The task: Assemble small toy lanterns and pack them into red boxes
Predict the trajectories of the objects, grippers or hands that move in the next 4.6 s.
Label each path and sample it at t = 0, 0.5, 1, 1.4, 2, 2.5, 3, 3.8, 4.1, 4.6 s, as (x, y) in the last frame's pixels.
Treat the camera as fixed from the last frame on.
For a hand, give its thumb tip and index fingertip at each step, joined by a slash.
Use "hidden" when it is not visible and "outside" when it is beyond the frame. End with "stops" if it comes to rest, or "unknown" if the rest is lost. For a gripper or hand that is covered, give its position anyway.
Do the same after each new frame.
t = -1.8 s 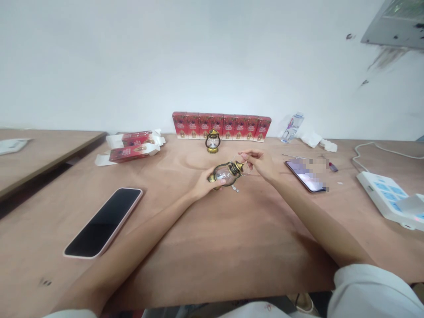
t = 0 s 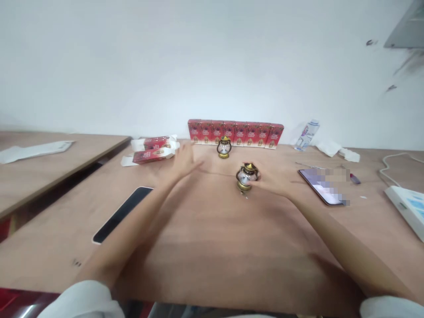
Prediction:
red cardboard lantern box: (151, 156) (172, 149) (246, 125) (218, 119) (236, 145) (240, 139) hidden hidden hidden hidden
right hand: (247, 182)/(241, 166) (249, 165)/(245, 148) (240, 124)/(234, 129) (237, 136)/(235, 124) (253, 141)/(241, 150) (247, 149)/(242, 134) (254, 133)/(249, 121) (249, 140)/(249, 137) (243, 141)/(248, 129) (233, 144)/(228, 127)

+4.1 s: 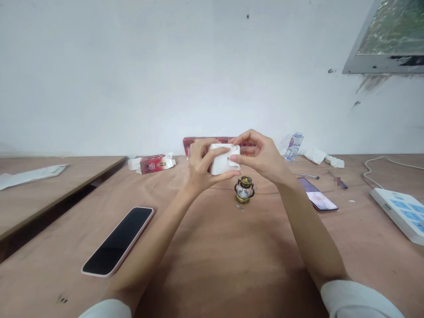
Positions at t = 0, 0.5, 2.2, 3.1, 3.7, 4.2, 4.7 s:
small gold and black toy lantern: (244, 190) (244, 190) (237, 150) (230, 159) (227, 168) hidden hidden
red cardboard lantern box: (224, 159) (224, 164) (220, 173) (221, 181) (222, 180) (225, 174) (226, 176)
left hand: (239, 173)/(228, 150) (231, 180)/(219, 142) (215, 182)/(213, 154) (219, 183)/(219, 158) (222, 184)/(222, 156) (223, 179)/(233, 149) (223, 176)/(227, 163)
right hand: (231, 159)/(235, 147) (222, 161)/(218, 146) (247, 134)/(246, 135) (225, 157)/(227, 151) (226, 164)/(227, 169) (233, 155)/(238, 121) (230, 158)/(217, 153)

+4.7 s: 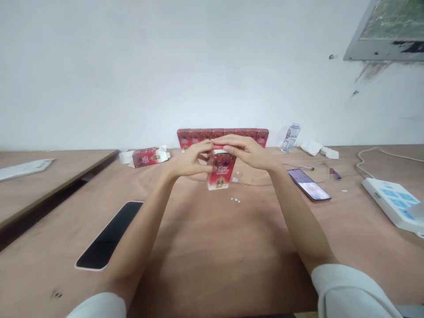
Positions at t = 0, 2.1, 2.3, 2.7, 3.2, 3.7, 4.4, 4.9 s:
small gold and black toy lantern: hidden (214, 155) (214, 155) (210, 155) (214, 168) (214, 178) (231, 197) (222, 185)
red cardboard lantern box: (221, 168) (272, 141) stops
left hand: (218, 168)/(222, 155) (222, 181)/(212, 171) (218, 166)/(202, 156) (213, 164)/(206, 158) (214, 177)/(207, 173) (217, 180)/(213, 172) (235, 195)/(232, 187) (225, 186)/(221, 178)
right hand: (225, 149)/(211, 144) (260, 156)/(272, 145) (254, 167)/(257, 158) (246, 179)/(241, 174) (232, 199)/(231, 199) (233, 201)/(234, 202) (236, 196)/(235, 197) (238, 195)/(236, 196)

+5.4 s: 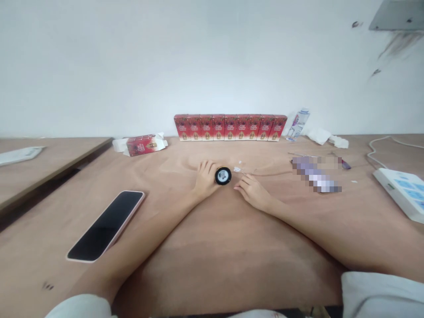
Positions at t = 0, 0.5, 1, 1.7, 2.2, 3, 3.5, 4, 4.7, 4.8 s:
small gold and black toy lantern: (223, 176) (236, 188) (227, 179) (228, 180) (223, 176) (221, 172) (222, 174) (225, 176) stops
small white battery cover: (237, 169) (237, 169) (237, 169) (237, 169) (237, 169) (233, 171) (229, 173) (225, 176) stops
left hand: (226, 177)/(222, 168) (243, 189)/(240, 179) (231, 180)/(227, 170) (233, 181)/(229, 171) (231, 180)/(225, 169) (226, 175)/(220, 165) (227, 175)/(222, 167) (229, 178)/(224, 168) (231, 181)/(225, 170) (231, 182)/(226, 170)
right hand: (235, 187)/(236, 190) (241, 188)/(240, 188) (246, 190)/(243, 189) (234, 178)/(231, 180) (229, 187)/(221, 176) (238, 171)/(232, 168) (236, 178)/(227, 178) (231, 183)/(222, 185) (227, 180)/(225, 177) (223, 182)/(229, 167)

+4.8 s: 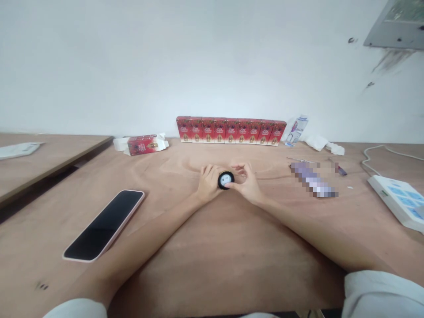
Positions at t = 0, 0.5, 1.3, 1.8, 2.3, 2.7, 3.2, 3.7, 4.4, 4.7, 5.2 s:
tiny white plastic tab: hidden hidden hidden hidden (234, 166) (238, 187) hidden hidden hidden hidden hidden
left hand: (232, 184)/(227, 172) (232, 183)/(226, 171) (229, 179)/(223, 174) (226, 178)/(224, 174) stops
right hand: (224, 184)/(231, 169) (238, 165)/(237, 161) (238, 167)/(242, 168) (236, 168)/(243, 168) (235, 160)/(241, 161) (242, 184)/(238, 182) (242, 187)/(239, 190) (237, 183)/(238, 186) (244, 186)/(242, 192) stops

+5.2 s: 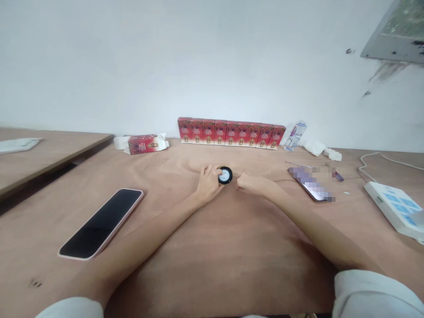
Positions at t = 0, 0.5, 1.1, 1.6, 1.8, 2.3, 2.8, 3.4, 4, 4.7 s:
left hand: (225, 179)/(223, 174) (224, 179)/(223, 175) (224, 178)/(223, 173) (224, 178)/(223, 173) (223, 177)/(223, 172) (225, 178)/(223, 171) (227, 178)/(224, 168) (228, 180)/(224, 168) (229, 181)/(226, 170) (229, 182)/(229, 168)
right hand: (241, 188)/(239, 192) (241, 186)/(239, 189) (236, 174)/(235, 176) (232, 166)/(235, 167) (231, 166)/(227, 168) (231, 173)/(224, 171) (233, 174)/(224, 173) (230, 174)/(228, 177) (230, 175)/(228, 178) (236, 166)/(236, 170)

